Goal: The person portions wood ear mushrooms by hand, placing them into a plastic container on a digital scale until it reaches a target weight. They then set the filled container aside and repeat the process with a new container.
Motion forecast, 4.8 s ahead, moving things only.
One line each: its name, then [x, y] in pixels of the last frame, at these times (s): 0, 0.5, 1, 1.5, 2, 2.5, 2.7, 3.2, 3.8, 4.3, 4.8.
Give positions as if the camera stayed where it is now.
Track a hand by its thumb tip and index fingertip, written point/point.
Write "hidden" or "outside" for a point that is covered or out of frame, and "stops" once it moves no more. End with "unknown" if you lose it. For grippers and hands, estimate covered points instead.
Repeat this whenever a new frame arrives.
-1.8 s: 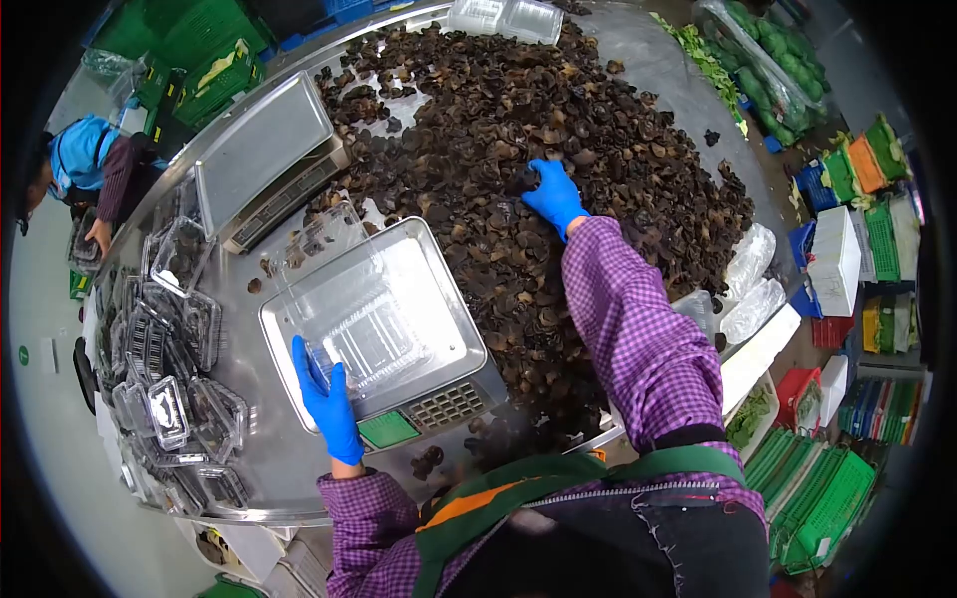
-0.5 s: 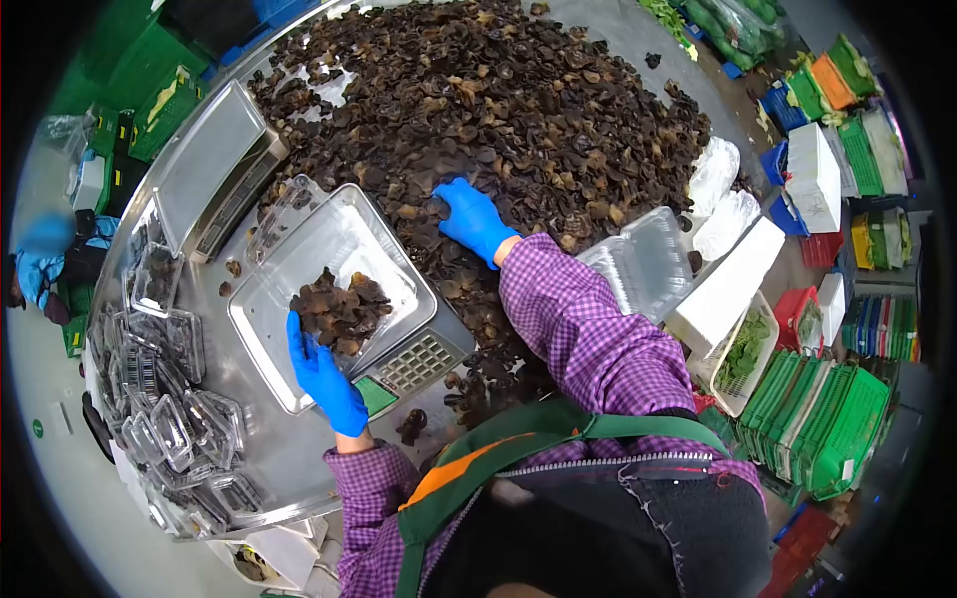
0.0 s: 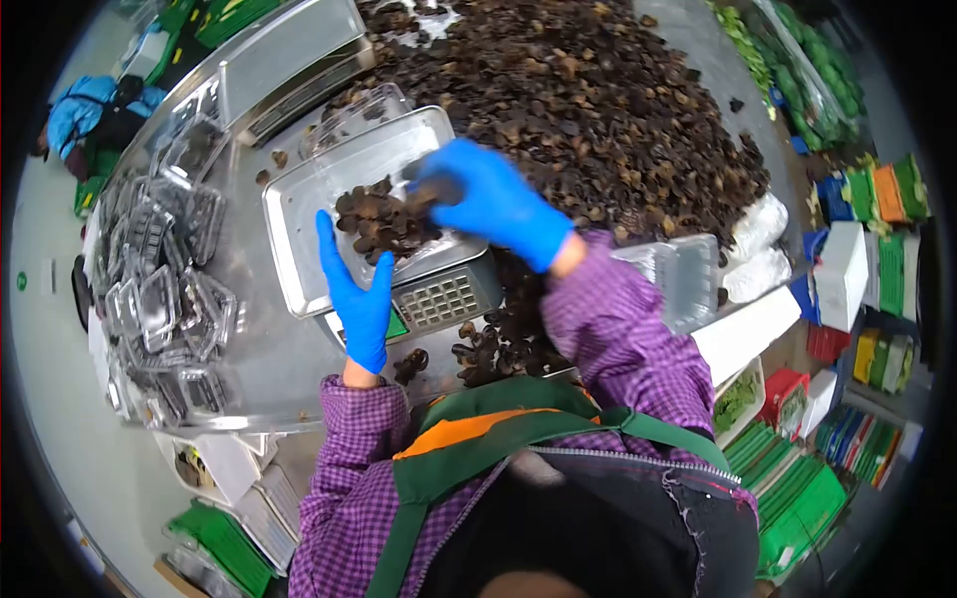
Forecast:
wood ear mushroom clump: hidden hidden [618, 191] [648, 201] [655, 281] [722, 354] [733, 366] [725, 367] [718, 352] [720, 340] [713, 329]
left hand: [386, 257]/[326, 218] [383, 256]/[356, 216] [400, 256]/[387, 219] [388, 269]/[377, 236] [653, 302]/[646, 250] [715, 357]/[738, 325] [725, 369]/[747, 340] [721, 378]/[735, 351] [718, 364]/[727, 329] [717, 357]/[726, 322] [712, 338]/[716, 311]
right hand: [438, 205]/[426, 170] [476, 250]/[461, 218] [609, 197]/[622, 190] [652, 200]/[649, 193] [671, 292]/[671, 269] [735, 367]/[744, 333] [741, 384]/[753, 356] [742, 370]/[739, 353] [731, 364]/[724, 341] [726, 356]/[723, 332] [722, 349]/[715, 330]

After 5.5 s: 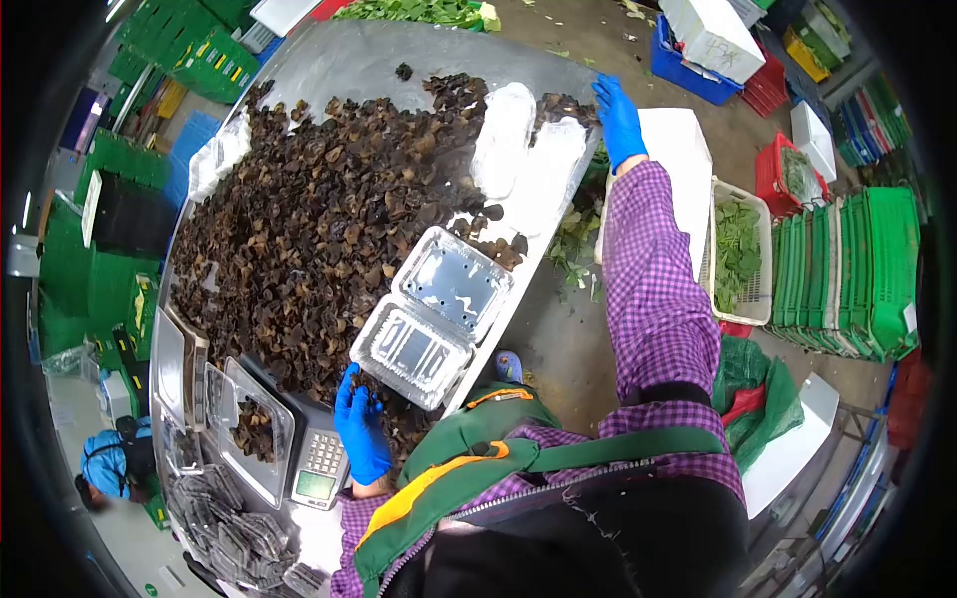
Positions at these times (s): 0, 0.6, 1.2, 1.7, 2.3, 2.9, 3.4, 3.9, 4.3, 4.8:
wood ear mushroom clump: [403, 376] [376, 403] [318, 439] hidden hidden hidden hidden hidden hidden hidden
left hand: [364, 390]/[353, 366] [374, 418]/[356, 392] [311, 488]/[298, 470] [306, 493]/[298, 479] [293, 505]/[286, 493] [259, 515]/[253, 504] [207, 456]/[205, 442] [265, 474]/[248, 458] [256, 502]/[250, 489] [236, 477]/[231, 463]
right hand: [610, 80]/[596, 78] [390, 401]/[379, 386] [316, 433]/[309, 421] [253, 437]/[240, 435] [235, 393]/[231, 382] [272, 357]/[268, 341] [262, 390]/[268, 379] [274, 410]/[274, 402] [350, 376]/[334, 352] [408, 378]/[405, 358]

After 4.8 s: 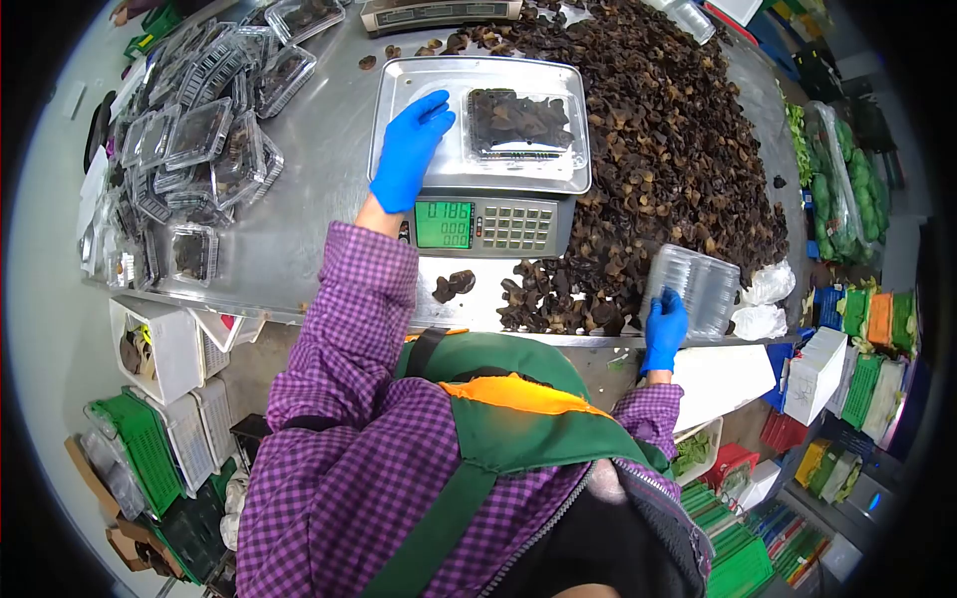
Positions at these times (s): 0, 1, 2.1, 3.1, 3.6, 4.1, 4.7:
clear plastic clamshell container: [689, 293] [693, 207] [520, 110] stops
handful of wood ear mushrooms: hidden hidden [636, 211] [519, 141] stops
small bunch of wood ear mushrooms: hidden hidden hidden [630, 196] [635, 158] [562, 104] [559, 121]
left hand: [450, 113]/[445, 95] [173, 112]/[180, 103] [467, 147]/[452, 107] [452, 147]/[451, 120] [389, 141]/[384, 119] [373, 150]/[370, 131] unknown
right hand: [656, 299]/[666, 288] [671, 245]/[678, 228] [627, 209]/[645, 194] [626, 206]/[631, 179] [630, 178]/[637, 153] [554, 123]/[558, 95] [585, 117]/[591, 85]

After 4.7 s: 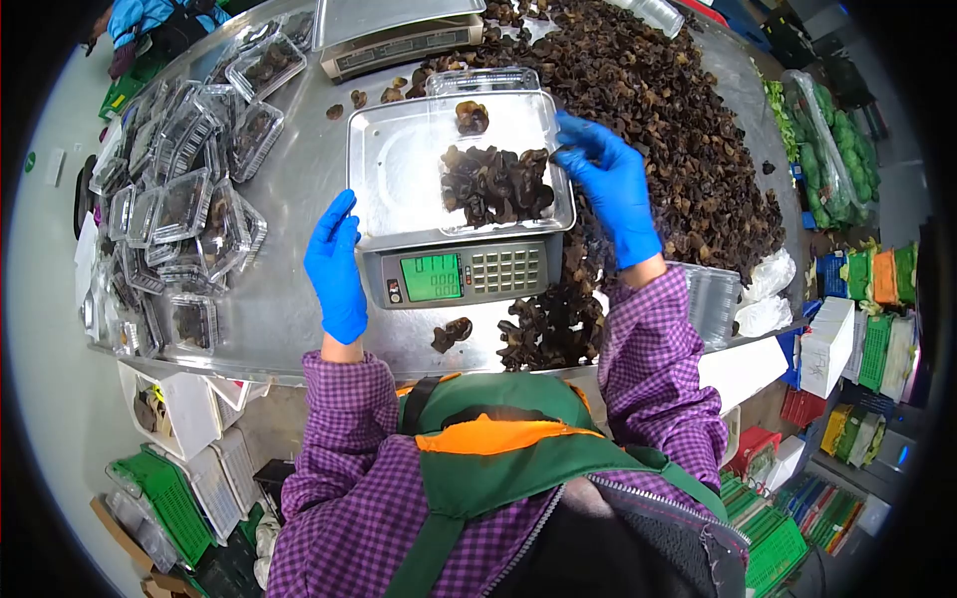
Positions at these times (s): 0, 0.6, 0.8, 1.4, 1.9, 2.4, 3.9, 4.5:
clear plastic clamshell container: [490, 152] [490, 152] [490, 152] [504, 160] [502, 189] [502, 184] [189, 238] hidden
clear plastic clamshell container: [700, 305] [700, 305] [700, 305] [700, 305] [700, 305] [700, 305] [484, 156] [475, 158]
right hand: [560, 157]/[562, 120] [625, 197]/[631, 172] [624, 196]/[629, 172] [610, 170]/[605, 156] [556, 213]/[556, 203] [662, 312]/[679, 300] [501, 242]/[502, 197] [601, 197]/[631, 167]

